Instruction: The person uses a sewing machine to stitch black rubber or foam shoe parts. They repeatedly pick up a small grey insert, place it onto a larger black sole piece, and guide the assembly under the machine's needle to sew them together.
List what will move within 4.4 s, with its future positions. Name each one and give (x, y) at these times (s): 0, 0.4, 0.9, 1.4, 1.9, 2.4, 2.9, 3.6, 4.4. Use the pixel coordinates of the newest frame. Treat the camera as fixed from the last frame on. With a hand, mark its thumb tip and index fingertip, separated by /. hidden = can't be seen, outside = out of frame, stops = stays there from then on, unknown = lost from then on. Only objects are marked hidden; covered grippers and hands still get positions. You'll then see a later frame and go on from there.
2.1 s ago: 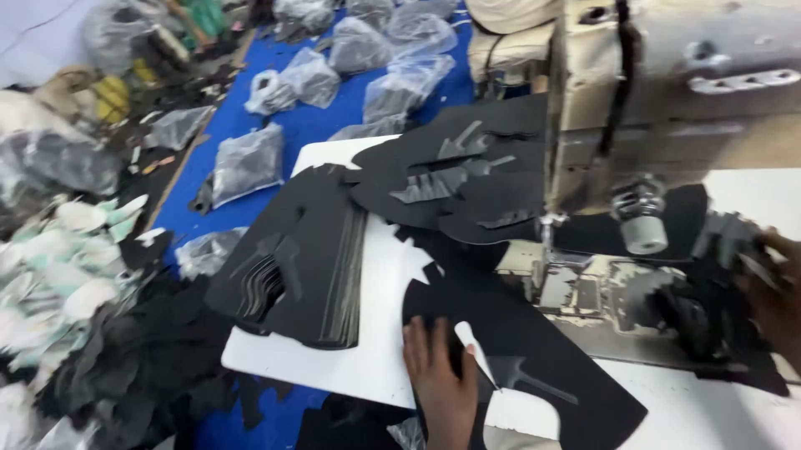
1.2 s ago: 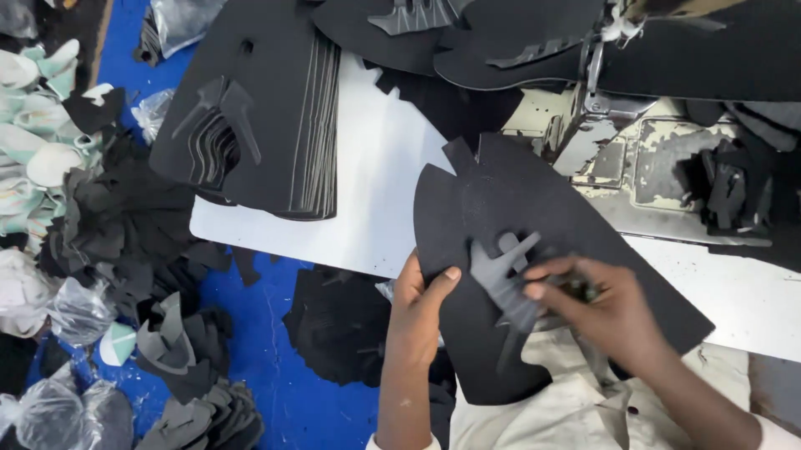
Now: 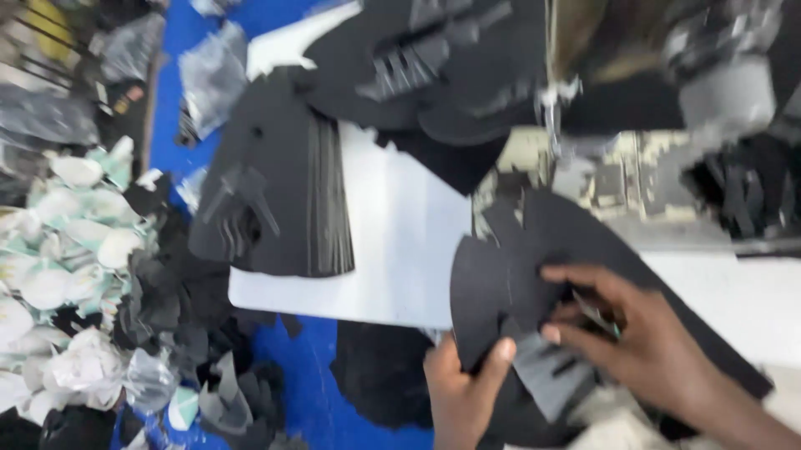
black shoe upper panel: (557, 294) (559, 291) (551, 286) (551, 286) (552, 281) (553, 283) (556, 290) (546, 292) (596, 282)
grey pronged insert: (551, 369) (540, 363) (520, 338) (526, 343) (525, 344) (522, 334) (522, 355) (525, 367) (517, 323)
metal thread snips: (597, 315) (587, 316) (574, 295) (583, 304) (586, 313) (577, 295) (588, 333) (591, 332) (792, 271)
left hand: (505, 336)/(492, 318) (502, 337)/(497, 325) (523, 358)/(491, 312) (522, 360)/(494, 316) (522, 360)/(500, 321) (523, 360)/(496, 320) (489, 316)/(480, 305) (488, 332)/(480, 326) (527, 253)/(542, 232)
right hand: (556, 333)/(550, 278) (548, 336)/(537, 270) (532, 315)/(529, 284) (537, 321)/(535, 293) (537, 319)/(540, 294) (532, 310)/(533, 289) (531, 328)/(534, 307) (534, 335)/(538, 308) (670, 261)/(681, 180)

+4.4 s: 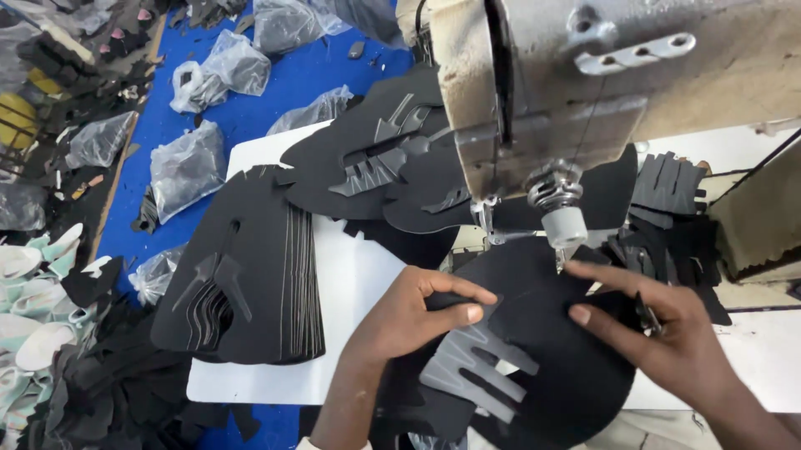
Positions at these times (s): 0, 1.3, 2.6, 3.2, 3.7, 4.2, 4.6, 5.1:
black shoe upper panel: (532, 337) (537, 312) (532, 295) (532, 295) (532, 295) (559, 315) (557, 324) (563, 314)
grey pronged insert: (473, 368) (488, 309) (503, 289) (503, 289) (503, 289) (536, 297) (526, 288) (538, 291)
metal thread snips: (648, 318) (621, 200) hidden hidden (688, 281) (577, 270) (568, 268) (566, 256)
black shoe upper with stitched grey trim: (444, 188) (444, 188) (403, 137) (393, 136) (384, 194) (394, 197) stops
left hand: (477, 312)/(488, 297) (474, 261)/(475, 249) (428, 137)/(442, 144) (394, 147)/(403, 133) (396, 239)/(381, 234) (508, 309)/(513, 283) (508, 288)/(504, 271) (508, 304)/(516, 279)
right hand: (578, 316)/(574, 257) (567, 215)/(566, 187) (533, 149)/(507, 148) (650, 162)/(644, 144) (649, 274)/(640, 259) (586, 277)/(576, 242) (543, 288)/(533, 282) (549, 267)/(544, 233)

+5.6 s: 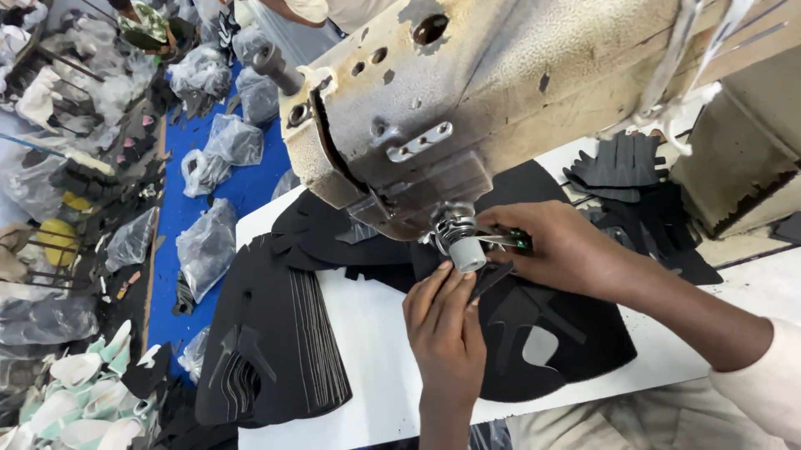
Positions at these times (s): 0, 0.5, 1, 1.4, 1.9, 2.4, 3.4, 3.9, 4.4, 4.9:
black shoe upper panel: (519, 294) (527, 298) (515, 298) (518, 294) (513, 297) (506, 297) (497, 293) (494, 292) (471, 306) (462, 291)
grey pronged insert: (488, 278) (482, 271) (489, 282) (481, 274) (475, 283) (480, 289) (477, 286) (466, 292) (430, 294) (423, 280)
metal thread snips: (503, 240) (499, 240) (528, 249) (493, 249) (498, 253) (502, 275) (516, 271) (509, 275) (486, 300) (480, 299)
left hand: (471, 295)/(467, 275) (464, 294)/(458, 280) (464, 297)/(464, 280) (458, 299)/(459, 283) (462, 297)/(461, 281) (462, 300)/(460, 284) (465, 302)/(455, 285) (434, 271)/(416, 248) (425, 258)/(427, 222) (430, 250)/(439, 224)
right hand: (494, 259)/(483, 223) (502, 262)/(482, 228) (532, 250)/(493, 226) (499, 263)/(471, 234) (500, 271)/(474, 231) (531, 262)/(487, 252) (533, 260)/(477, 259) (538, 259)/(445, 259) (528, 282)/(446, 263) (523, 291)/(448, 255)

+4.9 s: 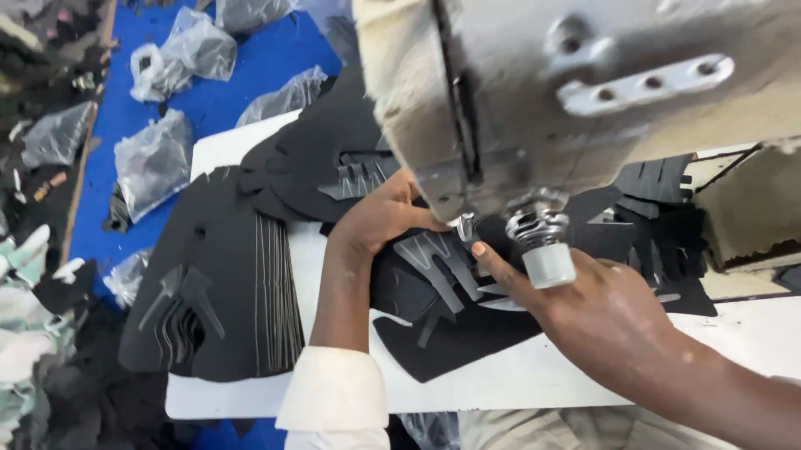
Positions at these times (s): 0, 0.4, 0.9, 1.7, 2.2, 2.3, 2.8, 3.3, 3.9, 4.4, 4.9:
black shoe upper panel: (476, 281) (481, 275) (495, 297) (528, 297) (519, 291) (515, 290) (516, 292) (505, 280) (495, 283) (522, 296) (534, 277)
grey pronged insert: (438, 262) (439, 257) (460, 276) (483, 277) (477, 269) (474, 272) (477, 277) (459, 249) (475, 250) (493, 278) hidden
metal thread snips: (504, 299) (503, 299) hidden hidden hidden hidden (625, 231) (525, 271) (530, 288) (564, 240) (554, 212)
left hand: (450, 229)/(464, 200) (437, 212)/(442, 196) (455, 238)/(440, 200) (473, 237)/(448, 200) (467, 229)/(435, 192) (467, 230)/(439, 192) (458, 243)/(450, 202) (466, 262)/(444, 248) (455, 242)/(441, 219) (477, 299)/(464, 257) (482, 260)/(474, 245)
right hand: (553, 299)/(479, 241) (557, 300)/(483, 233) (558, 280)/(549, 268) (578, 279)/(537, 245) (569, 282)/(558, 259) (570, 284)/(565, 264) (599, 246)/(620, 189) (543, 275)/(484, 231) (548, 278)/(491, 243) (579, 247)/(551, 194) (526, 243)/(517, 235)

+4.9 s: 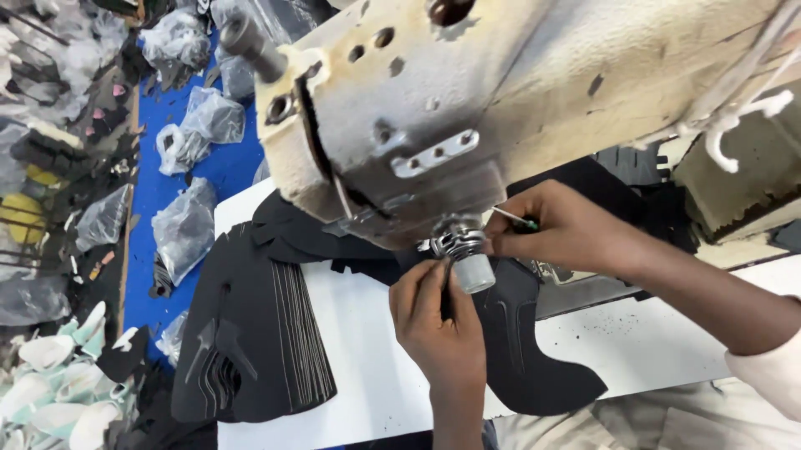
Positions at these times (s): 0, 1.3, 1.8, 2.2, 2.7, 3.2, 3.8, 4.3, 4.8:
black shoe upper panel: (507, 281) (505, 271) (506, 277) (510, 277) (508, 277) (512, 280) (471, 285) (474, 291) (470, 283)
metal thread snips: (516, 220) (501, 216) (510, 218) (533, 191) (494, 214) (517, 211) (542, 235) (561, 253) (522, 314)
left hand: (456, 274)/(447, 261) (467, 277)/(460, 261) (469, 281)/(463, 263) (477, 284)/(466, 266) (475, 285)/(464, 265) (485, 291)/(468, 262) (434, 269)/(417, 259) (436, 275)/(418, 242) (435, 254)/(437, 216)
right hand: (496, 251)/(489, 245) (495, 246)/(475, 222) (505, 242)/(489, 212) (497, 208)/(491, 200) (480, 232)/(490, 215) (490, 239)/(476, 215) (505, 252)/(462, 249) (574, 255)/(542, 243) (557, 296)/(464, 262)

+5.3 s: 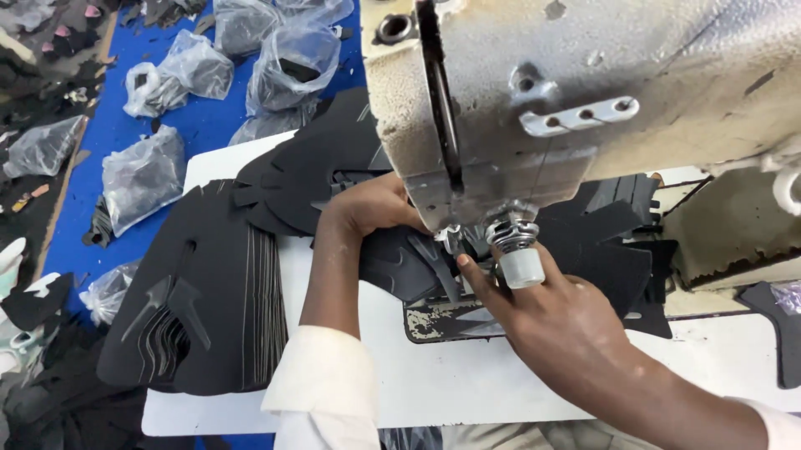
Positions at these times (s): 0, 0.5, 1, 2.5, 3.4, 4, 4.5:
black shoe upper panel: (469, 256) (466, 251) (466, 274) (473, 272) (458, 275) (488, 278) (496, 281)
grey pronged insert: (441, 260) (443, 254) (460, 271) (444, 247) (444, 239) (468, 238) hidden
metal thread snips: (482, 324) (486, 320) (515, 294) (500, 298) (499, 302) (534, 251) (528, 223)
left hand: (432, 228)/(444, 207) (436, 222)/(449, 202) (448, 248)/(429, 214) (437, 260)/(425, 239) (431, 240)/(430, 224) (478, 264)/(473, 248) (476, 245)/(471, 231)
right hand: (529, 309)/(460, 250) (533, 305)/(466, 248) (542, 289)/(474, 238) (520, 297)/(479, 254) (516, 296)/(471, 251) (543, 249)/(523, 212) (511, 241)/(509, 234)

